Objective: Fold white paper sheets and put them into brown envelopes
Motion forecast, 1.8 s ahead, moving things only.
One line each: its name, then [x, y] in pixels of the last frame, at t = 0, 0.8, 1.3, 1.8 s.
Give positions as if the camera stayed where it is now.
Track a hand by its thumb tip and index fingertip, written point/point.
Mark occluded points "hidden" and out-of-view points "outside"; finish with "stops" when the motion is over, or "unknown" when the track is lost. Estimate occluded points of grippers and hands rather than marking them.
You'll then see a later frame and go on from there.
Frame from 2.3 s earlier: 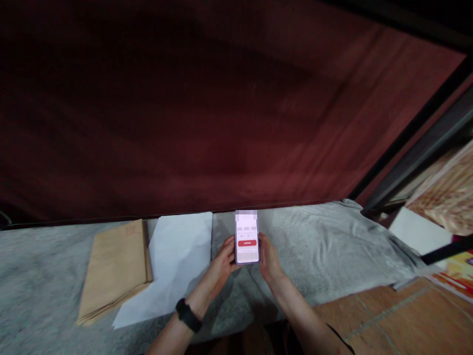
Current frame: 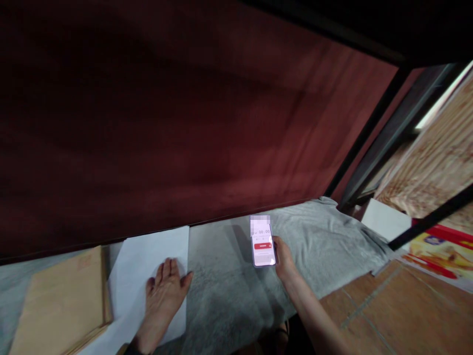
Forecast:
smartphone in lavender case: [262, 241] [268, 239] stops
right hand: [270, 239]/[266, 242] [275, 237]/[272, 241] [277, 237]/[274, 241] [279, 236]/[275, 241]

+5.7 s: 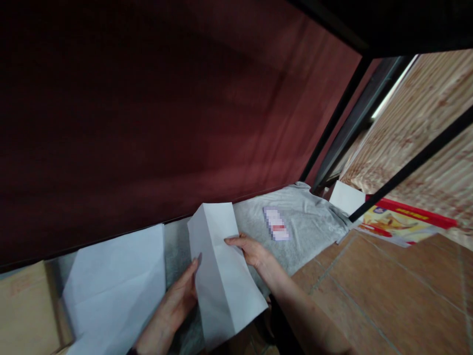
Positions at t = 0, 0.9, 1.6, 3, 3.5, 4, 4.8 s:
white paper sheet: [222, 266] [205, 241] [215, 267] [214, 267] [213, 260] [214, 259] [210, 251]
left hand: [201, 258]/[209, 256] [182, 255]/[181, 249] [180, 280]/[191, 264] [184, 353]/[199, 297] [190, 304]/[197, 288] [187, 304]/[190, 308] [185, 264]/[181, 274]
right hand: [227, 246]/[223, 242] [232, 230]/[233, 228] [238, 263]/[226, 250] [247, 283]/[234, 272] [244, 279]/[235, 274] [243, 273]/[245, 277] [234, 244]/[238, 247]

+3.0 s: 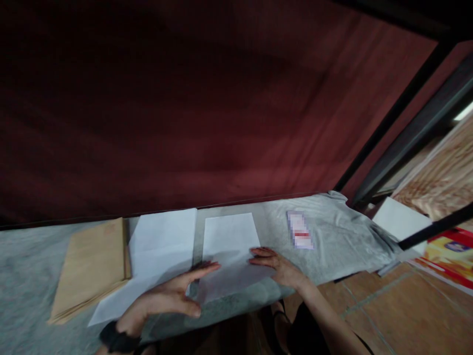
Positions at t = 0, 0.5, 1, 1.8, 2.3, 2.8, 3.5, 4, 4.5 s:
white paper sheet: [232, 254] [231, 247] [233, 246] [230, 239] [230, 236] stops
left hand: [200, 311]/[217, 273] [209, 278]/[216, 267] [207, 277]/[208, 281] [209, 243]/[205, 251] [206, 237]/[206, 245] [206, 235]/[206, 240] [206, 236]/[206, 238] [231, 246]/[230, 231] [224, 245]/[217, 231]
right hand: [260, 277]/[250, 264] [258, 271]/[250, 265] [258, 267]/[259, 271] [253, 239]/[256, 242] [251, 230]/[256, 232] [252, 226]/[256, 219] [230, 243]/[232, 228] [235, 241]/[233, 228] [254, 231]/[257, 221]

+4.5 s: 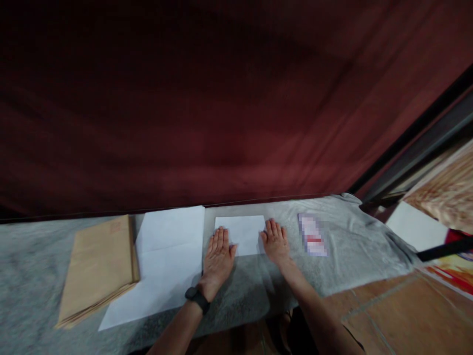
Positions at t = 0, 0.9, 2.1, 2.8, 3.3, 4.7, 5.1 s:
left hand: [233, 247]/[226, 231] [228, 252]/[229, 233] [238, 249]/[239, 234] [231, 257]/[227, 240] [250, 256]/[241, 233] [221, 252]/[221, 249] [221, 253]/[222, 247]
right hand: [264, 233]/[267, 222] [242, 243]/[241, 229] [244, 244]/[245, 229] [264, 237]/[268, 225] [265, 230]/[265, 233] [265, 231]/[266, 219] [242, 248]/[241, 234]

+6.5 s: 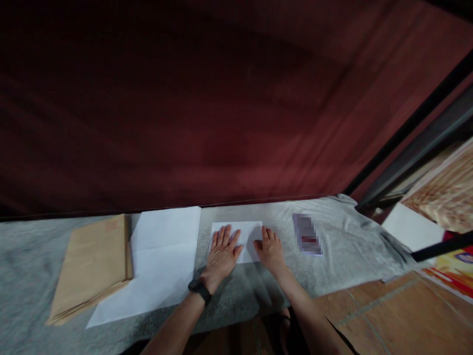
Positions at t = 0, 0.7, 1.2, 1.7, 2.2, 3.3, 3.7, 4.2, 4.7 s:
left hand: [240, 247]/[239, 231] [236, 244]/[232, 230] [237, 249]/[236, 233] [229, 246]/[224, 232] [223, 236]/[217, 221] [213, 248]/[215, 249] [212, 248]/[214, 247] [224, 256]/[229, 247] [217, 240]/[214, 247]
right hand: [258, 242]/[262, 228] [263, 241]/[262, 241] [263, 241]/[261, 243] [263, 241]/[260, 243] [265, 240]/[263, 242] [237, 268]/[236, 248] [242, 289]/[235, 259] [251, 259]/[244, 258] [251, 248]/[249, 246]

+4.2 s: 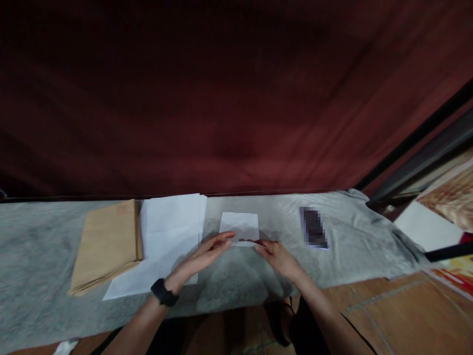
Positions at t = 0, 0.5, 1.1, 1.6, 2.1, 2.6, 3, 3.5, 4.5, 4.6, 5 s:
white paper sheet: [239, 233] [240, 228] [240, 226] [240, 224] [253, 209] [244, 229] [240, 233] stops
left hand: [229, 244]/[234, 235] [222, 229]/[219, 235] [221, 229]/[221, 219] [225, 233]/[225, 230] [222, 221]/[213, 207] [220, 235]/[217, 213] [217, 235]/[215, 214] [240, 240]/[237, 224] [235, 239]/[233, 224] stops
right hand: [256, 248]/[249, 247] [256, 238]/[254, 236] [256, 231]/[259, 217] [256, 234]/[254, 230] [263, 222]/[260, 220] [269, 226]/[271, 221] [240, 241]/[239, 226] [249, 240]/[248, 226] [251, 238]/[252, 224] [248, 237]/[248, 224] [246, 234]/[248, 221]

